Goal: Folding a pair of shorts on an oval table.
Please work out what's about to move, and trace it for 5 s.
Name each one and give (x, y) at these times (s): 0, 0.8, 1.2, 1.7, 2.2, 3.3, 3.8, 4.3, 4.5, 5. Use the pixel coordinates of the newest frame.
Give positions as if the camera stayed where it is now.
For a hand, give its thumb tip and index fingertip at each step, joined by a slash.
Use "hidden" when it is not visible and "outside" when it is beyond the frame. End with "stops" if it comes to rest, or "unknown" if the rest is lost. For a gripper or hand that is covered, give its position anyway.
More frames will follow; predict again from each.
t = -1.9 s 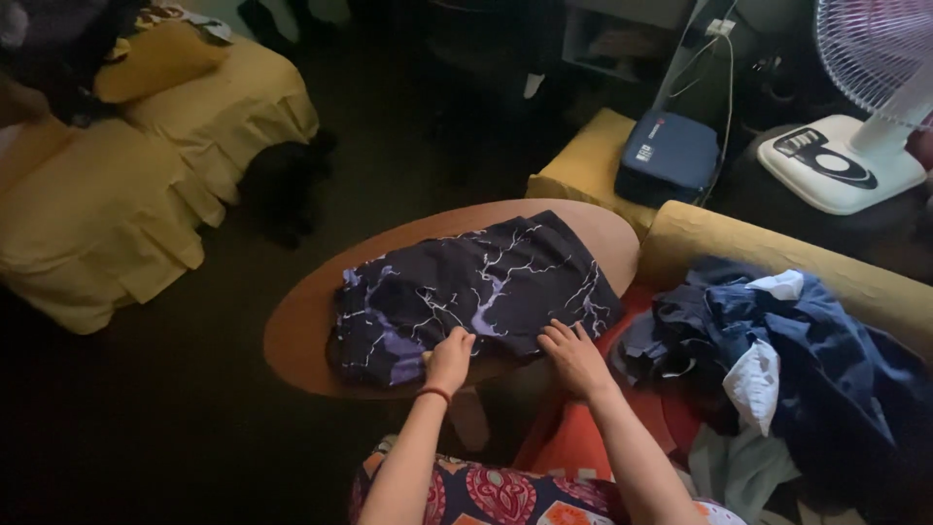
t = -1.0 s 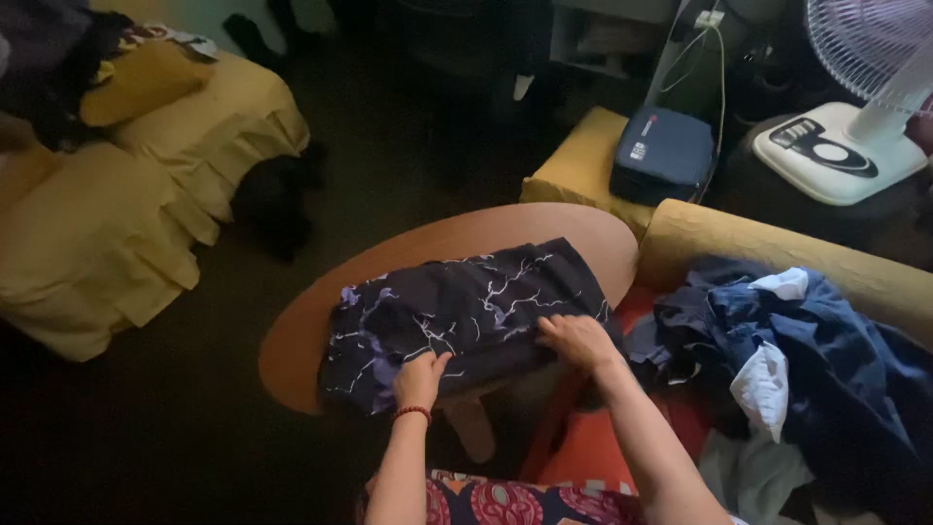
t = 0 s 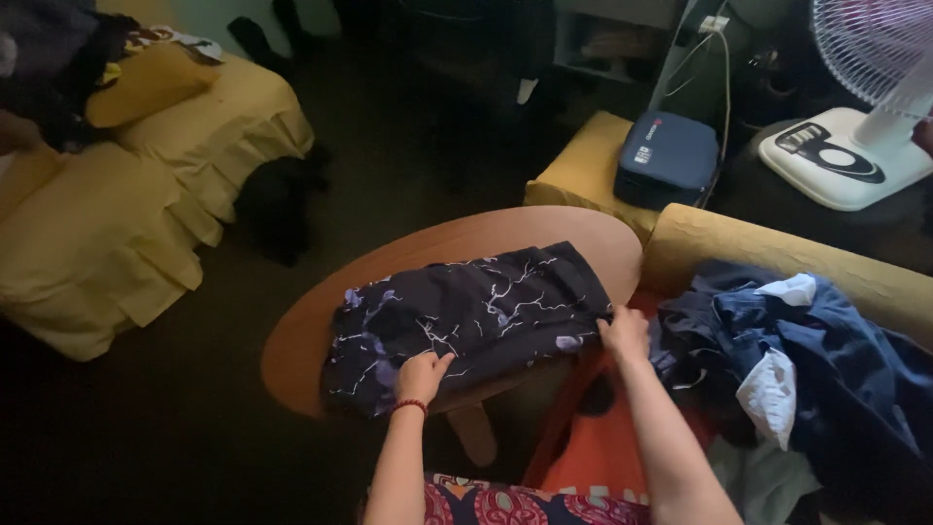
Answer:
black shorts with purple lightning print: (466, 322) (472, 324) (457, 327) (432, 333) (429, 342) (437, 349) (429, 339) (436, 335) (443, 336) (465, 341)
left hand: (453, 355)/(437, 372) (509, 393)/(500, 354) (519, 387)/(506, 344) (462, 337)/(461, 334) (527, 355)/(531, 333) (528, 300)/(511, 270) (516, 325)/(485, 307) (521, 386)/(509, 337) (523, 376)/(518, 347) (526, 388)/(523, 358)
right hand: (596, 321)/(612, 308) (592, 318)/(615, 320) (573, 303)/(581, 291) (478, 383)/(466, 344) (520, 389)/(511, 358) (500, 405)/(502, 359) (507, 371)/(503, 347) (565, 347)/(551, 344) (574, 340)/(550, 345) (537, 306)/(535, 299)

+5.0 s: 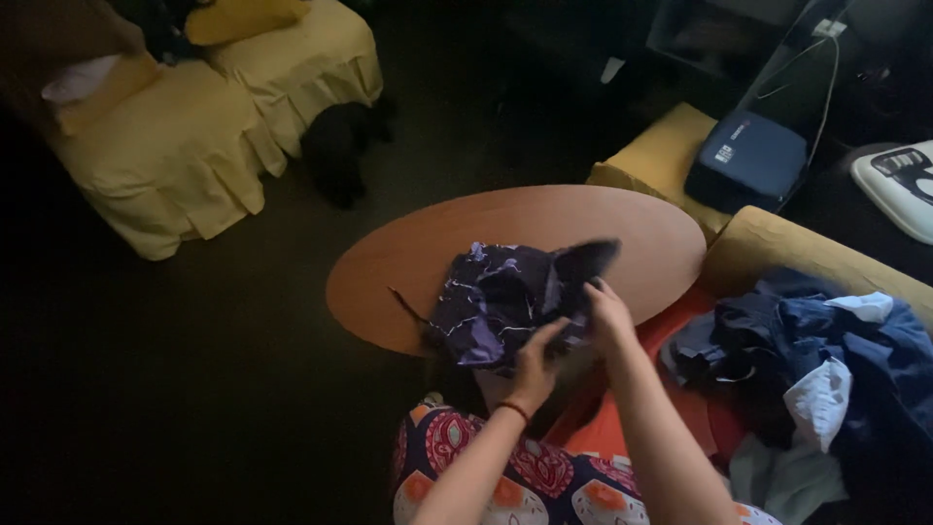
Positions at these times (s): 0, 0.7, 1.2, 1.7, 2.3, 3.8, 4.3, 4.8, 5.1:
black shorts with purple lightning print: (510, 303) (472, 296) (488, 315) (494, 311) (501, 318) (508, 310) (521, 309) (525, 307) (568, 294)
left hand: (566, 355)/(569, 327) (418, 325)/(438, 320) (448, 322)/(446, 308) (440, 291)/(433, 287) (447, 292)/(445, 290) (526, 316)/(519, 280) (530, 316)/(533, 280) (515, 306)/(520, 285) (515, 317)/(505, 290)
right hand: (586, 283)/(584, 277) (497, 313)/(510, 283) (540, 294)/(550, 292) (558, 275)/(564, 277) (548, 273)/(558, 280) (537, 303)/(558, 276) (533, 311)/(543, 283) (548, 316)/(557, 289) (591, 311)/(621, 285)

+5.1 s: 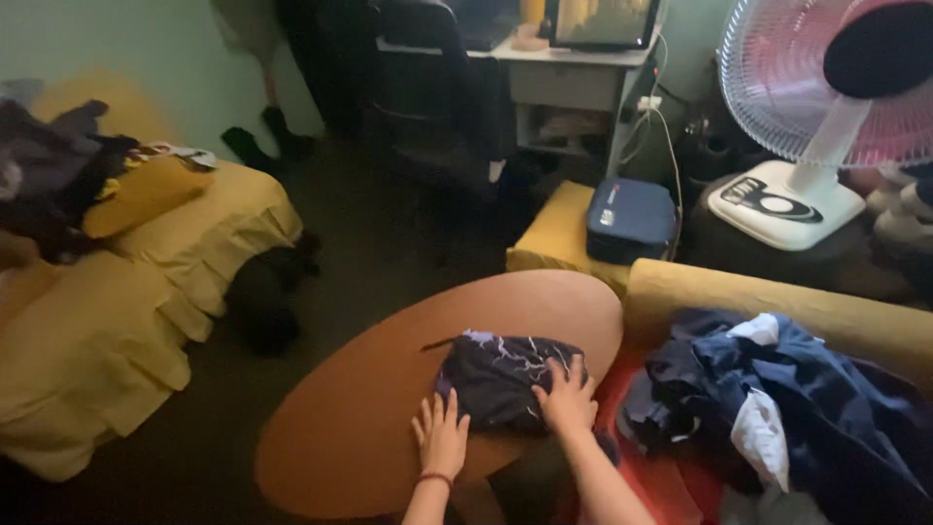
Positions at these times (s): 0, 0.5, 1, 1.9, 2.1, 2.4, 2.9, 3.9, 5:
black shorts with purple lightning print: (510, 379) (546, 375) (571, 306) (561, 289) (581, 298) stops
navy shorts with white pockets: (805, 405) (805, 405) (805, 405) (805, 405) (805, 405) (805, 405) (805, 405) (825, 399) (507, 351)
left hand: (466, 418)/(451, 392) (486, 383)/(461, 358) (499, 385)/(479, 361) (506, 384)/(487, 364) (505, 386)/(486, 365) (504, 386)/(486, 363) (505, 387)/(485, 366) (607, 375)/(596, 354) (403, 331)/(403, 311)
right hand: (535, 391)/(554, 358) (585, 371)/(600, 374) (591, 325)/(616, 325) (538, 346)/(552, 303) (537, 346)/(551, 305) (536, 341)/(550, 303) (538, 345)/(551, 306) (775, 367)/(823, 313) (560, 307)/(572, 285)

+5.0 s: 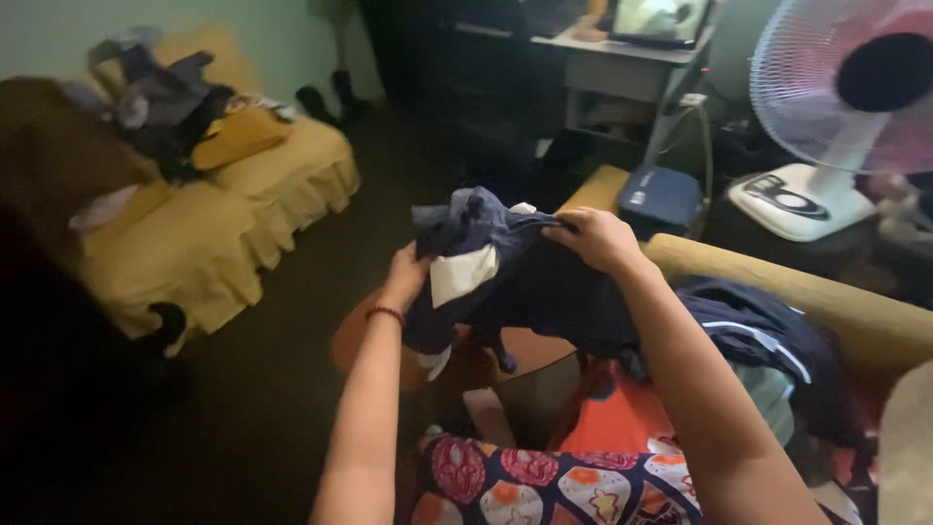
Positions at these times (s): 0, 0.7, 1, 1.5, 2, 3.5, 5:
navy shorts with white pockets: (510, 277) (477, 327) (510, 332) (567, 335) (577, 337) (574, 298) (567, 326)
left hand: (436, 251)/(438, 238) (489, 240)/(495, 234) (536, 242)/(545, 234) (610, 242)/(618, 231) (595, 237)/(600, 225) (558, 202)/(556, 197) (580, 218)/(580, 222)
right hand: (547, 232)/(559, 222) (501, 304)/(503, 290) (551, 284)/(552, 286) (588, 263)/(584, 252) (580, 292)/(580, 288) (586, 287)/(630, 243) (636, 268)/(608, 256)

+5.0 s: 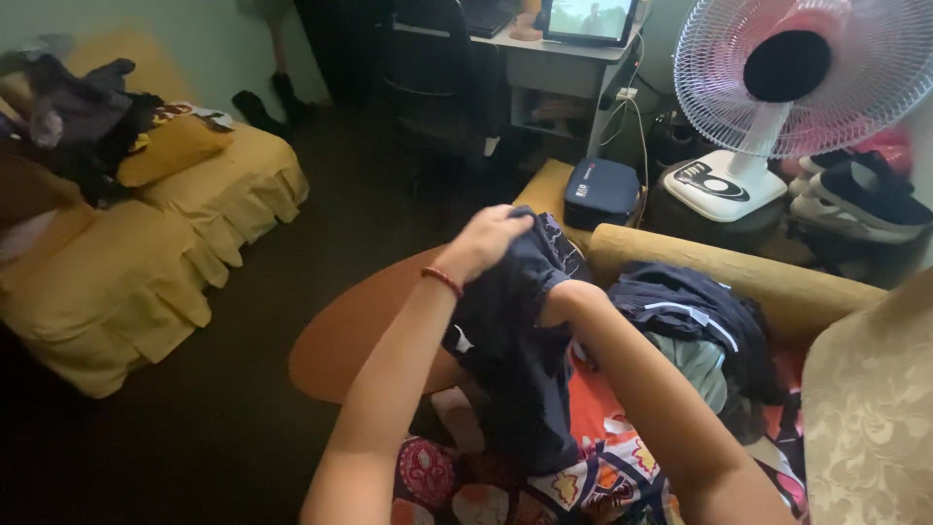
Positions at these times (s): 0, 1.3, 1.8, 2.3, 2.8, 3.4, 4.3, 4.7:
navy shorts with white pockets: (522, 328) (521, 305) (532, 311) (519, 320) (500, 325) (475, 351) (462, 334) (461, 337)
left hand: (528, 218)/(529, 223) (492, 199)/(497, 200) (430, 352)/(425, 331) (385, 312)/(379, 304) (351, 281)/(354, 276) (365, 301)/(367, 298) (444, 322)/(444, 315) (446, 329)/(446, 322)
right hand: (582, 266)/(554, 256) (511, 295)/(548, 229) (603, 217)/(606, 218) (631, 215)/(620, 216) (632, 230)/(627, 222) (550, 237)/(553, 227) (449, 361)/(455, 349) (450, 356)/(459, 343)

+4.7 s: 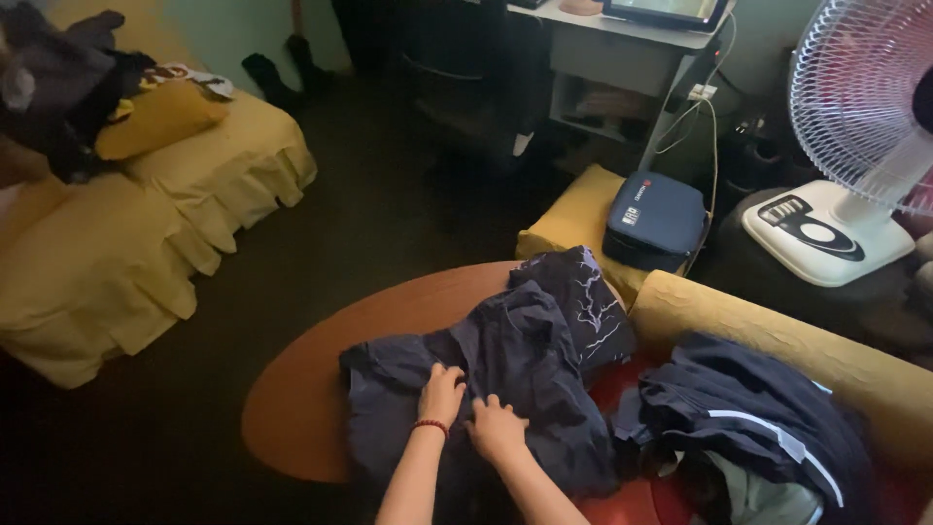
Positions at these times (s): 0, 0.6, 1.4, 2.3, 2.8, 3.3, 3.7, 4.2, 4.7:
right hand: (465, 427)/(478, 407) (477, 419)/(482, 393) (484, 420)/(483, 394) (480, 433)/(469, 401) (450, 430)/(477, 409) (462, 424)/(475, 411) (465, 414)/(477, 411) (460, 403)/(477, 394) (467, 383)/(482, 387)

